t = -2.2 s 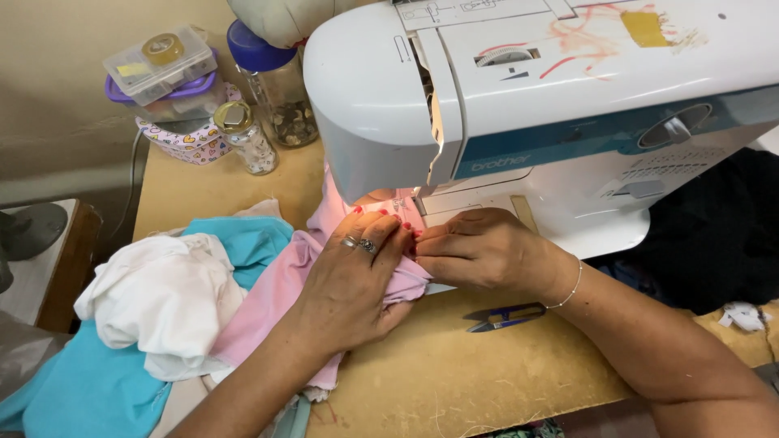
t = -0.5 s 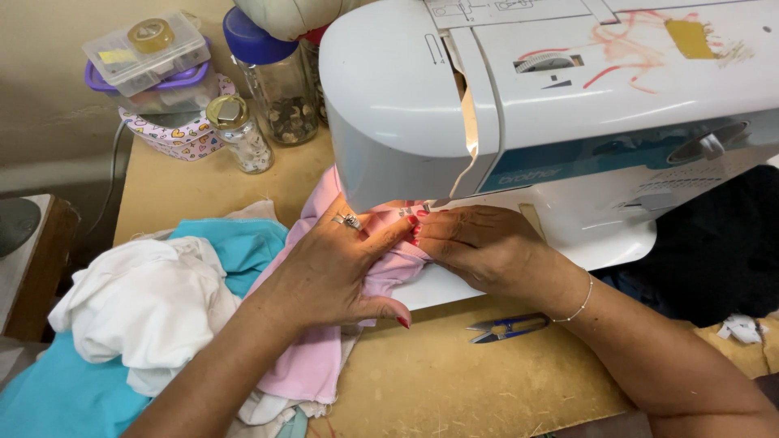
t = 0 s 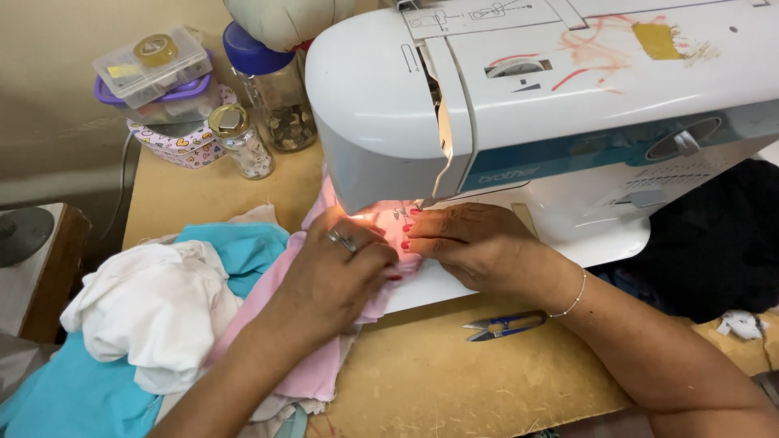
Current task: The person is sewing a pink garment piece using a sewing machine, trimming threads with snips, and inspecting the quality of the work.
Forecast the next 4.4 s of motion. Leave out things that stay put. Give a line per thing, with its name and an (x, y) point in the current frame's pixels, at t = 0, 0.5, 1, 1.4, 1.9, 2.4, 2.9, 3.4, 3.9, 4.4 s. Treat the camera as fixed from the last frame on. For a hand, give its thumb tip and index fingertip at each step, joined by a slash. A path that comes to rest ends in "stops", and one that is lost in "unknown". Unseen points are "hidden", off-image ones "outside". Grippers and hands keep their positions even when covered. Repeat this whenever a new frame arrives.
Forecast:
left hand: (398, 261)/(388, 261) (434, 302)/(413, 269) (414, 290)/(407, 243) (422, 305)/(403, 237) (419, 300)/(400, 223) (410, 288)/(388, 226) (401, 278)/(409, 273) (403, 267)/(409, 271) (416, 249)/(399, 252) (412, 263)/(400, 237)
right hand: (429, 238)/(410, 247) (423, 257)/(422, 256) (417, 268)/(425, 258) (416, 267)/(414, 251) (415, 248)/(411, 239) (416, 242)/(411, 234) (422, 253)/(419, 249) (421, 257)/(422, 254) (426, 257)/(415, 244) (423, 253)/(413, 247)

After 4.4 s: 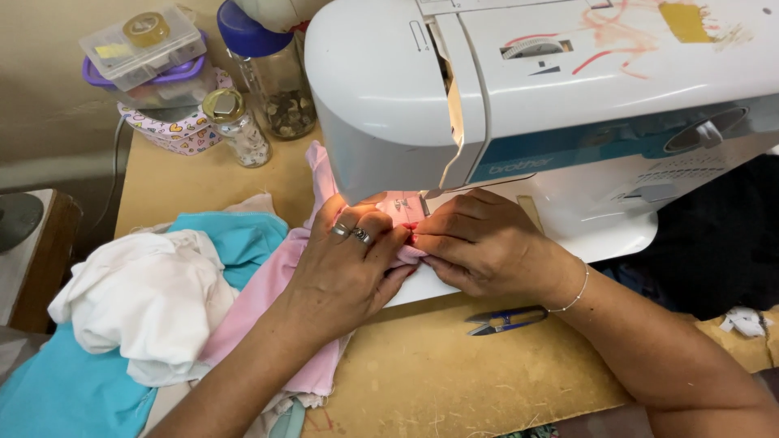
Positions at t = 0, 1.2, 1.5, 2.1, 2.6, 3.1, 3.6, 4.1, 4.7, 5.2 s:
left hand: (416, 258)/(404, 231) (402, 227)/(391, 225) (409, 242)/(401, 234) (402, 265)/(402, 241) (412, 277)/(398, 231) (411, 267)/(393, 220) (412, 242)/(404, 226) (403, 247)/(399, 221) (403, 250)/(393, 212) (400, 246)/(385, 211)
right hand: (427, 248)/(418, 242) (407, 224)/(416, 224) (407, 231)/(418, 233) (416, 245)/(413, 236) (414, 240)/(413, 230) (418, 229)/(412, 218) (418, 237)/(417, 226) (418, 237)/(421, 228) (417, 227)/(423, 217) (423, 233)/(425, 214)

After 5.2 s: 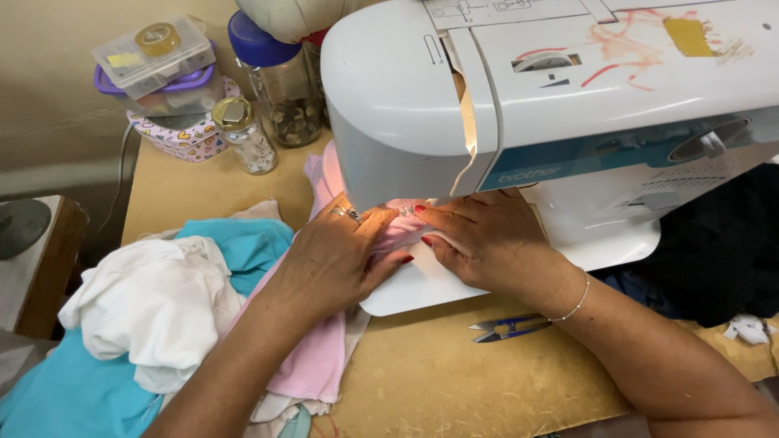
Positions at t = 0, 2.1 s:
pink garment piece: (282, 277) (308, 274)
left hand: (408, 254)/(392, 219) (433, 254)/(427, 217)
right hand: (429, 242)/(431, 223) (748, 92)/(766, 62)

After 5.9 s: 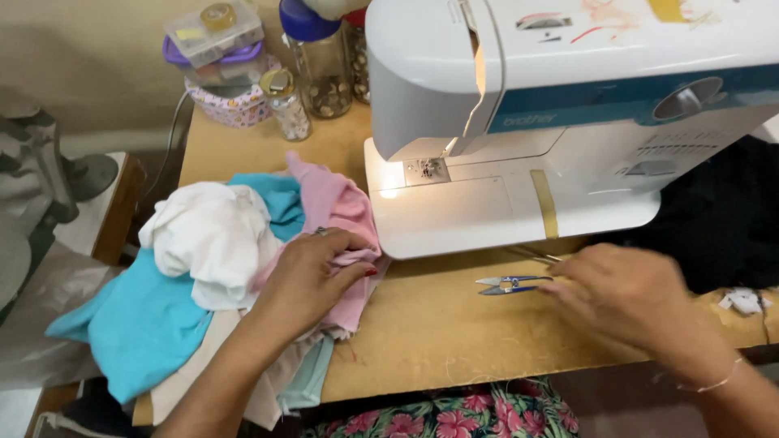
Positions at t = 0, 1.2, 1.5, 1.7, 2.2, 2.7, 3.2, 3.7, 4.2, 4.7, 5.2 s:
pink garment piece: (331, 225) (328, 248) (330, 236) (339, 244) (339, 247) (353, 258) (356, 294) (343, 313) (348, 320) (344, 315) (340, 310)
blue thread snips: (515, 285) (427, 281) (446, 272) (431, 271) (418, 289) (470, 264) (417, 313) (432, 344) (440, 353) (484, 357) (448, 381)
left hand: (374, 263)/(374, 250) (397, 284)/(421, 240) (380, 268)/(381, 258) (391, 284)/(387, 293) (395, 312)/(382, 309) (409, 296)/(395, 261) (349, 294)/(352, 275) (337, 334)/(343, 302) (376, 348)/(357, 309) (353, 336)/(342, 303) (361, 337)/(353, 306)
right hand: (565, 271)/(574, 262) (433, 282)/(430, 280) (451, 270)/(445, 270) (440, 266)/(430, 273) (423, 289)/(416, 289) (457, 271)/(446, 275) (382, 332)/(392, 294) (404, 356)/(408, 340) (403, 347)/(400, 325) (463, 394)/(447, 356) (409, 342)/(403, 342)

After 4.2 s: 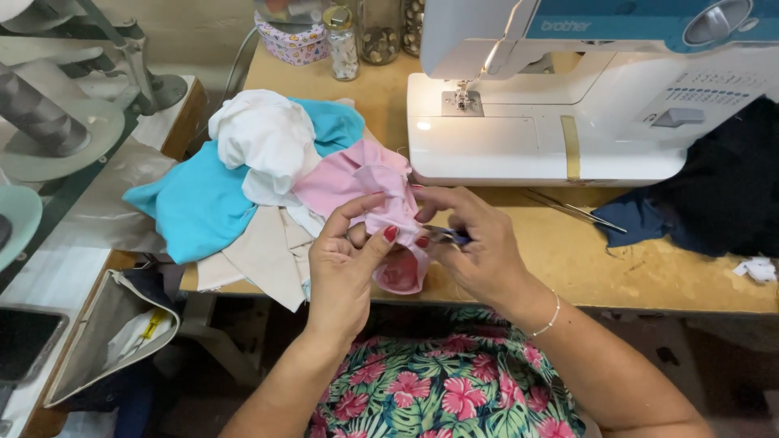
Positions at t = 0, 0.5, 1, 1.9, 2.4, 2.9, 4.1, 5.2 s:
pink garment piece: (371, 201) (368, 197) (366, 193) (368, 194) (394, 232) (389, 227) (386, 218) (418, 180)
blue thread snips: (448, 236) (485, 244) (451, 259) (433, 260) (484, 224) (476, 249) (473, 251) hidden
left hand: (392, 227)/(380, 196) (374, 213)/(368, 189) (380, 220)/(377, 197) (391, 236)/(387, 197) (391, 246)/(381, 261) (401, 240)/(397, 231) (423, 243)/(421, 231) (362, 126)/(371, 117)
right hand: (416, 227)/(416, 207) (464, 265)/(453, 251) (421, 226)/(417, 225) (401, 256)/(432, 227) (448, 229)/(450, 240) (483, 251)/(464, 242) (458, 255)/(458, 241) (470, 240)/(479, 216)

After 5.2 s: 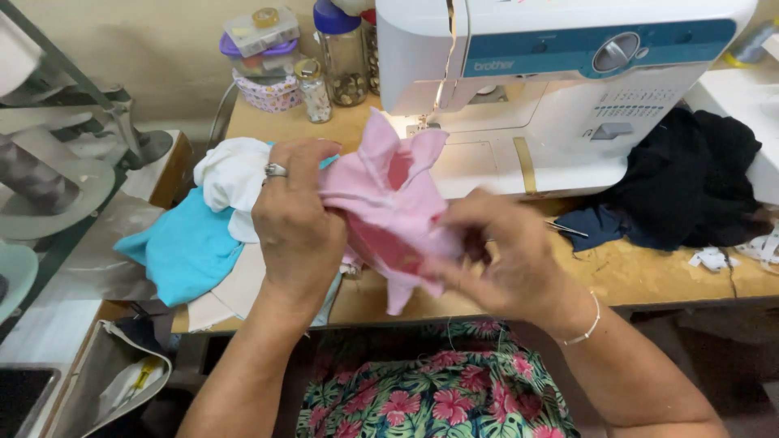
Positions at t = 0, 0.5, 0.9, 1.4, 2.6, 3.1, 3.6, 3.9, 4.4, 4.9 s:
pink garment piece: (387, 207) (354, 238) (348, 233) (379, 208) (357, 258) (359, 260) (345, 227) (325, 180) (347, 188) (344, 185)
left hand: (333, 165)/(340, 157) (352, 192)/(363, 179) (339, 192)/(356, 169) (293, 203)/(322, 156) (408, 266)/(404, 254) (398, 276)/(409, 271) (340, 141)/(337, 159) (394, 141)/(393, 143) (418, 150)/(414, 144) (389, 163)/(385, 133)
right hand: (439, 256)/(444, 234) (394, 229)/(381, 218) (368, 219)/(356, 227) (507, 112)/(484, 93) (436, 223)/(426, 228) (425, 263)/(430, 243) (390, 221)/(391, 224) (423, 197)/(423, 167) (446, 180)/(440, 153) (434, 172)/(429, 162)

